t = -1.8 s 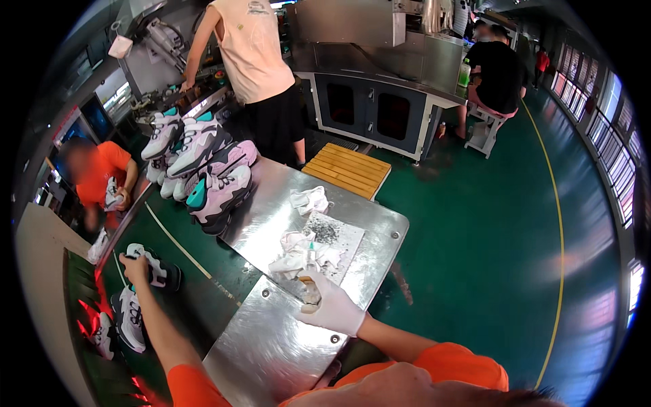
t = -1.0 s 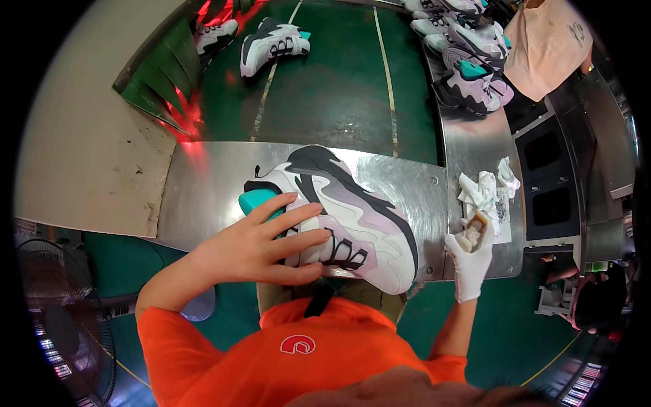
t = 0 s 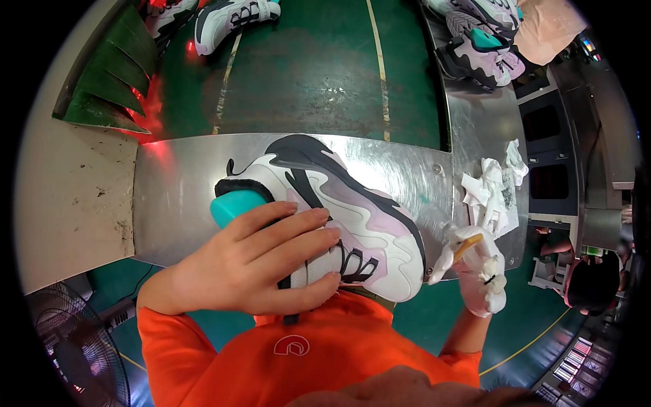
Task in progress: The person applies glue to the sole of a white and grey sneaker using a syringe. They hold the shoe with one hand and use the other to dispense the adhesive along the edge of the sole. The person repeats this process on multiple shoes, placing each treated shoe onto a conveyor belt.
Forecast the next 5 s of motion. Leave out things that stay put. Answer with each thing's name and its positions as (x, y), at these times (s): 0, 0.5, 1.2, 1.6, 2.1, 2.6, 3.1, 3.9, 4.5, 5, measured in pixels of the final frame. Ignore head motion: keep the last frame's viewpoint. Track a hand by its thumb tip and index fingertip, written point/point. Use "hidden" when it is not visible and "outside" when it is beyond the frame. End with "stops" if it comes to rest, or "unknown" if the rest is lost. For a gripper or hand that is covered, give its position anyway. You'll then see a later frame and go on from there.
glue syringe with teal tip: (453, 236) (403, 217) (400, 219) (407, 224) (419, 240) (458, 173) (390, 126) (389, 130) (378, 94) (375, 94)
right hand: (478, 299)/(453, 229) (487, 295)/(422, 236) (485, 293)/(418, 229) (492, 302)/(425, 237) (497, 324)/(440, 252) (453, 237)/(462, 181) (369, 189)/(383, 137) (377, 188)/(382, 140) (363, 160)/(366, 118) (382, 174)/(373, 127)

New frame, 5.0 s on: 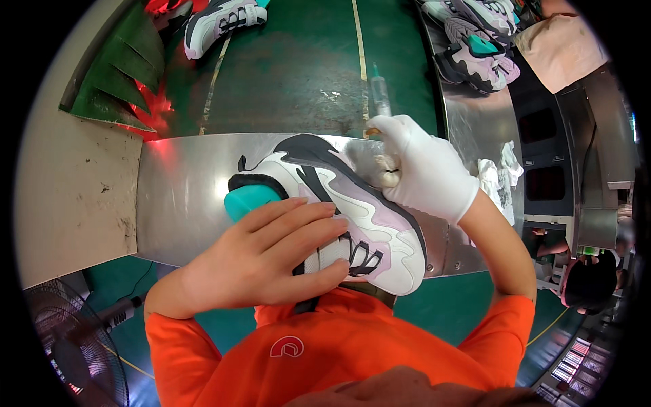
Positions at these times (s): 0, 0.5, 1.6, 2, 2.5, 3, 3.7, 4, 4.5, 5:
white, lilac and black sneaker: (334, 212) (336, 213) (349, 222) (351, 224) (350, 220) (356, 222) (356, 236) (352, 246) (349, 251) (343, 250)
glue syringe with teal tip: (380, 98) (394, 131) (497, 237) (472, 256) (433, 230) (436, 230) (445, 254) (447, 257) (440, 265) (439, 273)
left hand: (311, 263)/(341, 264) (307, 263)/(339, 266) (314, 275)/(332, 265) (321, 273)/(334, 258) (323, 270)/(333, 260) (320, 266)/(340, 259) (304, 269)/(318, 258) (313, 293)/(319, 283) (320, 299)/(319, 294) (310, 297)/(317, 295)
right hand: (386, 172)/(379, 128) (362, 183)/(384, 138) (468, 262)/(488, 230) (491, 308)/(470, 254) (503, 298)/(449, 238) (510, 289)/(443, 241) (494, 318)/(451, 268) (494, 318)/(449, 269) (478, 329)/(448, 274) (471, 337)/(441, 283)

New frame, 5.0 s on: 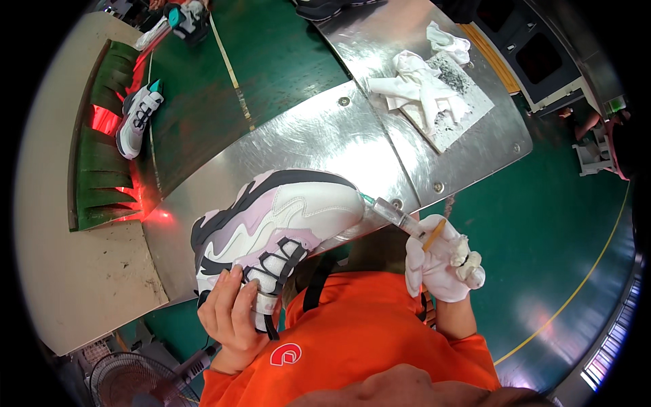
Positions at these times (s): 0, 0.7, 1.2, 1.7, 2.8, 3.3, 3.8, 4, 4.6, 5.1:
white, lilac and black sneaker: (272, 234) (267, 231) (274, 195) (267, 187) (146, 249) (156, 225) (159, 214) (148, 217) (235, 247) (260, 222)
glue syringe with teal tip: (392, 214) (382, 220) (368, 210) (364, 204) (109, 216) (113, 201) (133, 158) (67, 91) hidden hidden
left hand: (267, 289)/(247, 284) (262, 288)/(248, 275) (237, 249)/(216, 206) (309, 179)/(319, 135) (114, 227)/(116, 159) (107, 210)/(111, 171) (109, 193)/(115, 160) (117, 183)/(113, 130) (312, 171)/(267, 23) (333, 128)/(290, 8)
right hand: (479, 282)/(411, 223) (424, 312)/(398, 237) (375, 315)/(369, 242) (365, 298)/(359, 238) (293, 388)/(138, 230) (141, 276)/(134, 182) (145, 187)/(146, 142) (82, 153)/(94, 69) unknown

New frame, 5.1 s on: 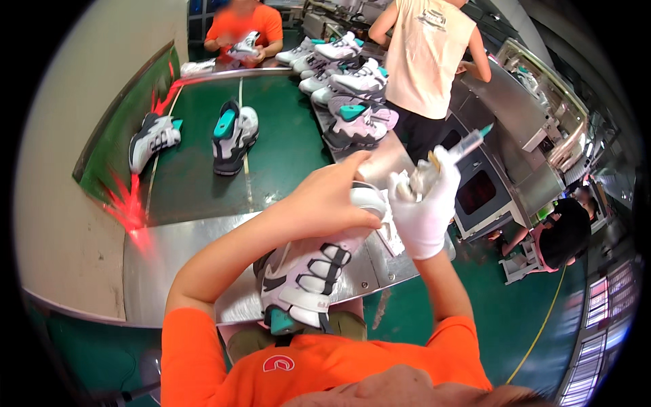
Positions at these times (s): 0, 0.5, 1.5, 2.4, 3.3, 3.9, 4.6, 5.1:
white, lilac and black sneaker: (317, 263) (234, 213) (188, 136) (180, 141) stops
white, lilac and black sneaker: (235, 136) (235, 136) (235, 136) (240, 131) (264, 272) (267, 285) stops
glue syringe with teal tip: (465, 147) (377, 247) hidden hidden (391, 236) (395, 248) (340, 258) (363, 263)
left hand: (372, 222)/(364, 153) (200, 154)/(196, 143) (167, 164)/(150, 174) (238, 120)/(220, 104) (248, 305)/(253, 300) (250, 321)/(255, 323) (248, 323)/(256, 321) (255, 322)/(261, 311)
right hand: (396, 182)/(432, 152) (356, 266)/(371, 243) (289, 128)/(304, 91) (330, 219)/(350, 192) (372, 260)/(389, 233) (392, 276)/(391, 251) (413, 272)/(353, 264) (431, 282)/(382, 267)

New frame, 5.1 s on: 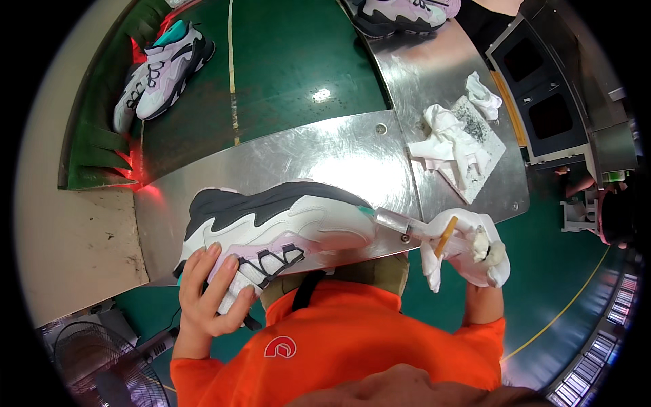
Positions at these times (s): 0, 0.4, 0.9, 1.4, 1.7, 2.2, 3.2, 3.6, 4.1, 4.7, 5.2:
white, lilac and black sneaker: (275, 234) (275, 238) (277, 238) (278, 243) (276, 240) (289, 195) (251, 212) (164, 226) (200, 183) (216, 184) (221, 178)
glue syringe with teal tip: (397, 222) (400, 224) (405, 235) (410, 243) (400, 247) (382, 214) (400, 200) (153, 156) (191, 138) (232, 152) (264, 109)
left hand: (251, 287)/(249, 286) (254, 296)/(253, 293) (257, 297)/(258, 295) (259, 295)/(265, 299) (260, 291)/(264, 294) (241, 244)/(242, 206) (328, 159)/(352, 119) (130, 152)/(151, 97) (140, 143)/(157, 130) (145, 145)/(167, 134) (151, 143)/(168, 131)
right hand: (486, 281)/(425, 229) (480, 287)/(432, 232) (484, 310)/(430, 245) (483, 318)/(431, 250) (423, 336)/(414, 257) (372, 317)/(381, 242) (426, 350)/(420, 248) (323, 361)/(205, 157) (221, 176)/(224, 131) (275, 199)/(265, 148) (342, 132)/(292, 104)

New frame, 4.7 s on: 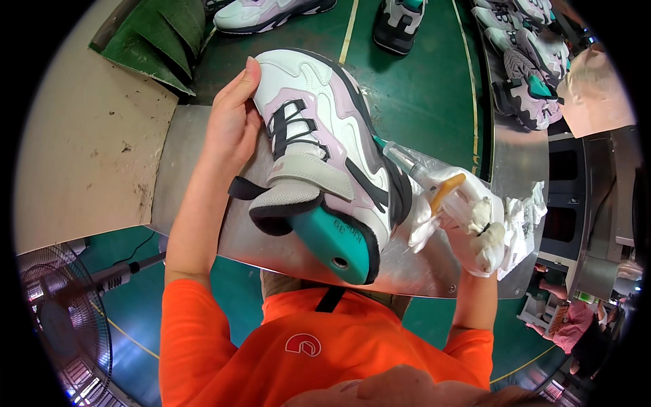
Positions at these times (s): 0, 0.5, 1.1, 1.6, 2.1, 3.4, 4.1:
white, lilac and black sneaker: (323, 163) (331, 159) (328, 158) (330, 156) (327, 140) outside outside
white, lilac and black sneaker: (400, 22) (400, 22) (400, 22) (400, 22) (400, 22) (400, 22) (438, 91)
glue syringe with teal tip: (405, 162) (470, 155) (463, 68) (430, 44) (518, 181) (509, 239) (504, 241)
left hand: (248, 59)/(278, 64) (254, 62)/(279, 62) (249, 59)/(278, 58) (253, 61)/(278, 59) (258, 39)/(281, 43) outside (416, 99)/(447, 70)
right hand: (480, 261)/(422, 173) (533, 239)/(486, 167) (410, 123)/(436, 78) (402, 123)/(411, 71) (461, 206)/(500, 179) (462, 254)/(498, 242) (463, 254)/(489, 243)

